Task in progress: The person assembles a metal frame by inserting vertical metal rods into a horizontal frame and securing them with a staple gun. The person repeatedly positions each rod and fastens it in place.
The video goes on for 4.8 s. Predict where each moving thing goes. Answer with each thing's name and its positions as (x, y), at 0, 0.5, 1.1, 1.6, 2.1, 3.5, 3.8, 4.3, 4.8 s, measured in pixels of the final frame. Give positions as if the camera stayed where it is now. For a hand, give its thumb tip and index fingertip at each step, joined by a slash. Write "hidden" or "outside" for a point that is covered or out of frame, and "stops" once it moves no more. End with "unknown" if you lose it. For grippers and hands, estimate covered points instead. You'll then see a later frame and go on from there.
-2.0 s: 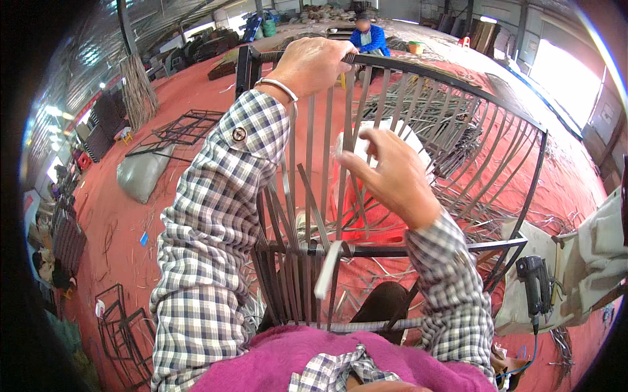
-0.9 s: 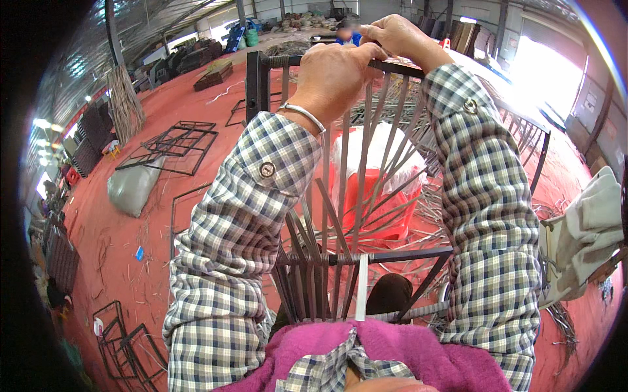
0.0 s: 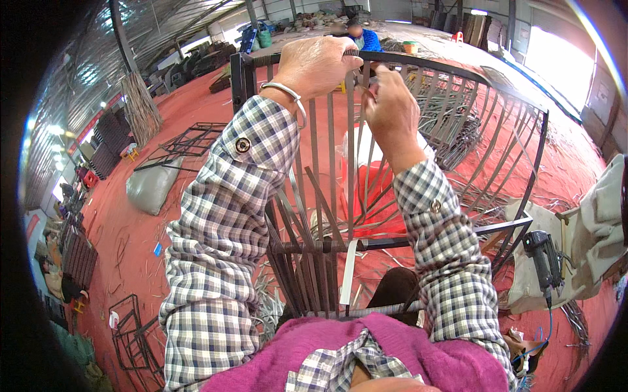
black metal chair frame: (383, 186) (382, 187) (383, 188) (383, 189) (386, 193) (381, 200) (384, 198) (378, 198) (378, 193)
gray flat rattan strip: (367, 80) (364, 80) (361, 79) (368, 72) (466, 111) (367, 103) (381, 65) (399, 120) (455, 248)
left hand: (358, 62)/(346, 51) (358, 63)/(349, 52) (358, 68)/(357, 51) (360, 65)/(360, 51) (352, 69)/(348, 62) (359, 86)/(357, 68) (379, 83)/(365, 61) (358, 82)/(355, 72) (354, 85)/(348, 77)
right hand: (367, 87)/(373, 69) (356, 90)/(362, 75) (383, 55)/(362, 74) (342, 18)/(350, 34) (586, 260)/(584, 268) (393, 90)/(371, 106) (368, 36)/(369, 47) (427, 176)/(420, 180) (487, 295)/(489, 287)

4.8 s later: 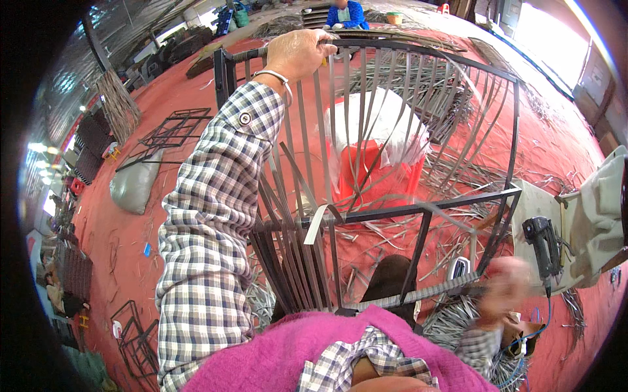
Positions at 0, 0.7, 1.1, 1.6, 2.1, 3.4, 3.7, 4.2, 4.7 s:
black metal chair frame: (368, 167) (364, 169) (374, 194) (380, 207) (394, 233) (376, 161) (374, 165) (372, 165) (373, 174)
gray flat rattan strip: (456, 223) (350, 96) (361, 245) (368, 268) (369, 297) (367, 276) (361, 131) (351, 197) (353, 203)
left hand: (335, 48)/(328, 41) (336, 55)/(329, 51) (318, 94)/(313, 91) (360, 253)/(355, 250) (354, 259)/(353, 256) (361, 261)/(363, 263) (350, 154)/(344, 157) (350, 154)/(345, 159) (353, 161)/(347, 167)
right hand: (494, 274)/(495, 265) (334, 98)/(333, 96) (368, 281)/(367, 291) (381, 283)/(376, 280) (378, 292)/(378, 277) (378, 283)/(380, 283) (375, 292)/(379, 295) (374, 295)/(373, 294) (375, 296)/(373, 295)

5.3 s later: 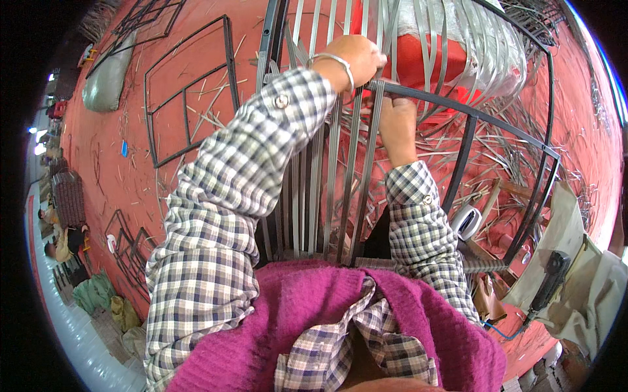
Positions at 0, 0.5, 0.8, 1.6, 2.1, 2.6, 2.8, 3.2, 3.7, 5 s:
black metal chair frame: (407, 93) (411, 95) (414, 102) (419, 103) (422, 102) (419, 101) (422, 100) (426, 96) (432, 95) (438, 116)
gray flat rattan strip: (375, 118) (388, 104) (419, 81) (419, 107) (433, 58) (410, 111) (416, 112) (437, 59) (442, 71) (408, 80)
black pneumatic staple gun: (551, 278) (551, 278) (551, 278) (551, 278) (551, 278) (551, 278) (551, 278) (551, 278) (556, 258) (483, 163)
left hand: (386, 62)/(371, 59) (395, 83)/(379, 86) (393, 79)/(382, 74) (402, 90)/(396, 86) (410, 100)/(408, 87) (403, 94)/(396, 87) (402, 101)/(406, 82) (404, 73)/(394, 74) (404, 70)/(392, 71) (428, 85)/(412, 87)
right hand: (376, 96)/(369, 91) (417, 99)/(397, 114) (417, 47)/(400, 61) (424, 117)/(406, 132) (456, 76)/(453, 71) (404, 132)/(396, 138) (420, 131)/(415, 139) (553, 151)/(556, 140) (543, 269)/(556, 272) (475, 173)/(478, 189)

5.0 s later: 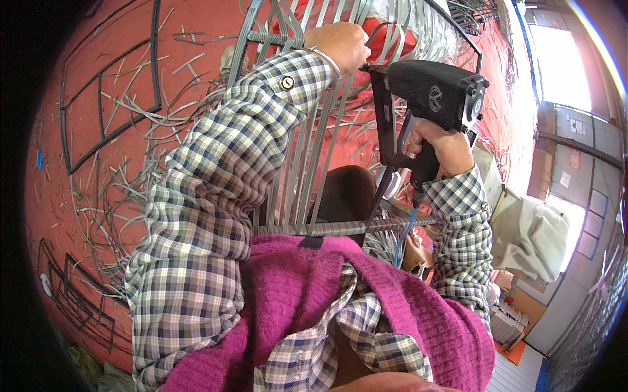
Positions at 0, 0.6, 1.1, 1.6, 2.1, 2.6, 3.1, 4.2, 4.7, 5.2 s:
black metal chair frame: (368, 78) (378, 74) (392, 81) (443, 94) (470, 107) (481, 108) (500, 130) (455, 101) (467, 119) (431, 90)
gray flat rattan strip: (371, 39) (363, 81) (457, 69) (538, 236) (477, 333) stops
black pneumatic staple gun: (432, 108) (468, 141) (482, 201) (508, 244) stops
gray flat rattan strip: hidden hidden hidden hidden outside hidden (522, 63) hidden hidden (500, 85)
left hand: (366, 50)/(349, 51) (365, 48)/(347, 50) (370, 54)/(324, 55) (415, 161)/(418, 125) unknown
right hand: (414, 121)/(417, 135) (452, 159)/(446, 149) (473, 210)/(484, 210) (446, 145)/(448, 132) (565, 76)/(555, 42) unknown

